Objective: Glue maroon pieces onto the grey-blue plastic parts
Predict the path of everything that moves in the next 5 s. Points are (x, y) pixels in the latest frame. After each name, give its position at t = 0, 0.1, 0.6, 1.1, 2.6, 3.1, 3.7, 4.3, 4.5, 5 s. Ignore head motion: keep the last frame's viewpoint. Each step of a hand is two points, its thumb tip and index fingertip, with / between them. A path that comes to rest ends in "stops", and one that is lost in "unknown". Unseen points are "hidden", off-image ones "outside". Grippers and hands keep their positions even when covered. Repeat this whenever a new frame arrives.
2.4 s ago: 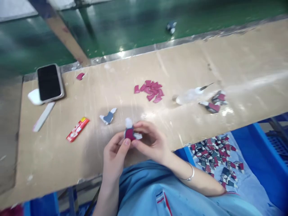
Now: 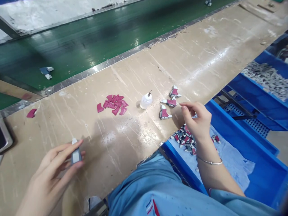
grey-blue plastic part: (76, 154) (83, 156) (76, 164) (92, 161) (95, 157) (96, 156) (95, 156) (96, 157) stops
clear glue bottle with needle tip: (146, 101) (146, 101) (146, 101) (146, 101) (120, 148) (117, 154) (122, 151) (119, 151) (119, 150) (123, 146)
left hand: (78, 157)/(80, 143) (86, 163)/(83, 146) (89, 163)/(76, 153) (102, 158)/(88, 141) (109, 157)/(97, 137) (109, 158)/(98, 137) (109, 155)/(96, 137) (109, 156)/(98, 137) stops
right hand: (181, 106)/(176, 107) (178, 106)/(173, 105) (172, 106)/(170, 106) (183, 100)/(152, 109) (107, 161)/(111, 143) (105, 167)/(108, 151) (111, 158)/(114, 148) (107, 161)/(112, 145) (106, 160)/(112, 143) (111, 153)/(116, 140)

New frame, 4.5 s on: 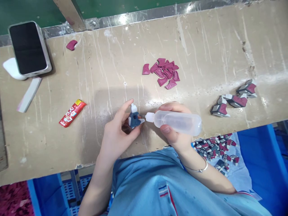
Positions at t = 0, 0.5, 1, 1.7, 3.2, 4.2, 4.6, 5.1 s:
grey-blue plastic part: (135, 118) (134, 119) (134, 120) (134, 120) (99, 129) (93, 125) (95, 137) (88, 129)
grey-blue plastic part: hidden hidden hidden hidden outside (97, 27) (56, 20) (35, 27)
clear glue bottle with needle tip: (176, 122) (180, 120) (218, 82) stops
small maroon piece: (171, 85) (171, 85) (171, 85) (169, 86) (96, 131) (90, 127) (91, 140) (86, 132)
left hand: (140, 124)/(134, 100) (140, 124)/(134, 101) (139, 124)/(131, 103) (137, 122)/(131, 103) (93, 130)/(96, 114) (93, 125)/(92, 115) (97, 138)/(97, 126) (84, 130)/(88, 120)
right hand: (159, 126)/(158, 112) (162, 121)/(162, 110) (219, 80)/(215, 76) (172, 87)/(164, 89) (109, 5)/outside (97, 30)/(90, 26) (87, 15)/(74, 4) (27, 23)/(16, 15)

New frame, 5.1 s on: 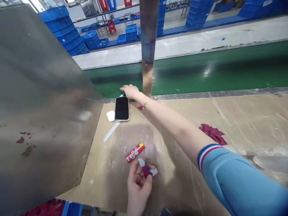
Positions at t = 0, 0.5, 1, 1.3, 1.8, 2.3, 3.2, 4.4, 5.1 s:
grey-blue plastic part: (147, 170) (147, 167) (181, 179) (190, 188) (188, 188) (184, 187) (183, 183) (205, 191) (267, 206)
grey-blue plastic part: (123, 94) (146, 116) (168, 132) (168, 132) (168, 132) (168, 132) (168, 132) (168, 132) (170, 130)
small maroon piece: (146, 172) (145, 169) (179, 180) (187, 190) (185, 190) (182, 190) (181, 185) (202, 196) (270, 213)
left hand: (149, 171)/(143, 160) (152, 171)/(144, 160) (205, 195)/(182, 175) (224, 211)/(195, 187) (225, 212)/(195, 188) (221, 212)/(196, 186) (211, 203)/(191, 177) (216, 202)/(198, 181) (168, 144)/(165, 131)
right hand: (124, 95)/(120, 91) (143, 119)/(142, 117) (203, 198)/(190, 187) (214, 206)/(203, 198) (213, 208)/(201, 199) (212, 210)/(200, 200) (208, 203)/(196, 194) (221, 206)/(211, 192) (277, 206)/(271, 189)

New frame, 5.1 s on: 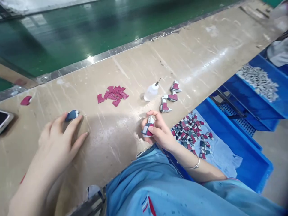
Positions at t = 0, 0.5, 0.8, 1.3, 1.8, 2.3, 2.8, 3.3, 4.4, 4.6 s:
grey-blue plastic part with maroon piece: (165, 106) (164, 103) (167, 96) stops
grey-blue plastic part: (149, 127) (166, 118) (168, 113) (137, 128) stops
grey-blue plastic part: (72, 115) (65, 114) (77, 135) (99, 151) (97, 155) (101, 150) (96, 150) stops
clear glue bottle with needle tip: (151, 92) (151, 92) (151, 92) (152, 93) (133, 124) (138, 118) (129, 132) (129, 135) (128, 140) (127, 142)
small maroon piece: (150, 130) (167, 119) (169, 113) (139, 129) stops
left hand: (83, 129)/(78, 117) (76, 117)/(66, 109) (91, 141)/(76, 126) (89, 156)/(105, 134) (105, 152)/(104, 143) (111, 152)/(99, 160) (110, 152)/(99, 158) (110, 152)/(101, 159) stops
right hand: (144, 127)/(146, 117) (161, 119)/(160, 110) (168, 108)/(166, 104) (156, 87)/(141, 95) (128, 115)/(127, 130) (129, 117)/(133, 121) (115, 144)/(121, 129) (117, 147)/(120, 133) (117, 154)/(119, 136) (118, 155)/(118, 138)

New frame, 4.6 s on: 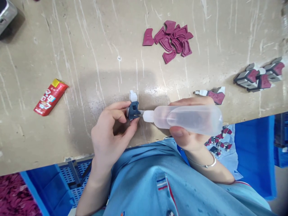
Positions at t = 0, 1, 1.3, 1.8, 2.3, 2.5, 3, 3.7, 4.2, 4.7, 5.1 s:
grey-blue plastic part: (134, 109) (133, 109) (133, 110) (134, 111) (133, 111) (132, 113) (131, 116) (124, 114) (119, 116) (107, 121) (93, 128)
clear glue bottle with needle tip: (186, 119) (205, 120) (195, 110) (191, 110) (229, 62) (223, 54) (235, 54) stops
small maroon piece: (169, 57) (169, 57) (169, 57) (169, 57) (169, 57) (169, 57) (169, 57) (169, 57) (169, 71) (172, 71) (172, 73)
left hand: (134, 118)/(127, 124) (134, 118)/(127, 124) (137, 120)/(125, 124) (136, 120)/(125, 125) (133, 119)/(125, 121) (133, 120)/(122, 118) (134, 123)/(116, 112) (125, 123)/(109, 117) (120, 125)/(105, 119) unknown
right hand: (166, 131)/(168, 107) (184, 132)/(181, 105) (173, 119)/(174, 97) (168, 120)/(174, 99) (236, 58)/(205, 67) (225, 54)/(209, 54) (265, 53)/(210, 70) (177, 67)/(163, 49) (169, 73)/(159, 66) (169, 73)/(160, 74) (170, 75)/(163, 76)

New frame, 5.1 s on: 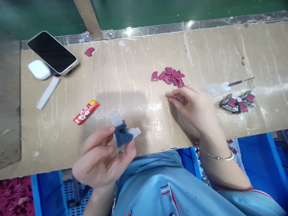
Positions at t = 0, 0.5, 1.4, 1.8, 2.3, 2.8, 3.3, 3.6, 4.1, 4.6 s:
grey-blue plastic part: (122, 133) (128, 127) (144, 124) (144, 125) (144, 124) (144, 123) (142, 124) (141, 124) (139, 127) (138, 128)
small maroon piece: (173, 98) (171, 107) (147, 124) (146, 124) (145, 125) (143, 124) (141, 125) (140, 126) (138, 129) (137, 130)
left hand: (129, 137)/(114, 152) (133, 135)/(119, 135) (146, 132)/(141, 131) (146, 132)/(142, 132) (147, 132)/(138, 132) (143, 129)/(143, 124) (141, 129)/(144, 127) (144, 132)/(139, 126) (145, 133)/(130, 125) (144, 134)/(131, 125)
right hand: (171, 99)/(167, 99) (170, 109)/(166, 109) (151, 136)/(142, 136) (150, 133)/(145, 133) (154, 131)/(149, 128) (152, 131)/(145, 128) (150, 133)/(144, 129) (150, 132)/(143, 129) (149, 134)/(141, 131) (149, 132)/(141, 130)

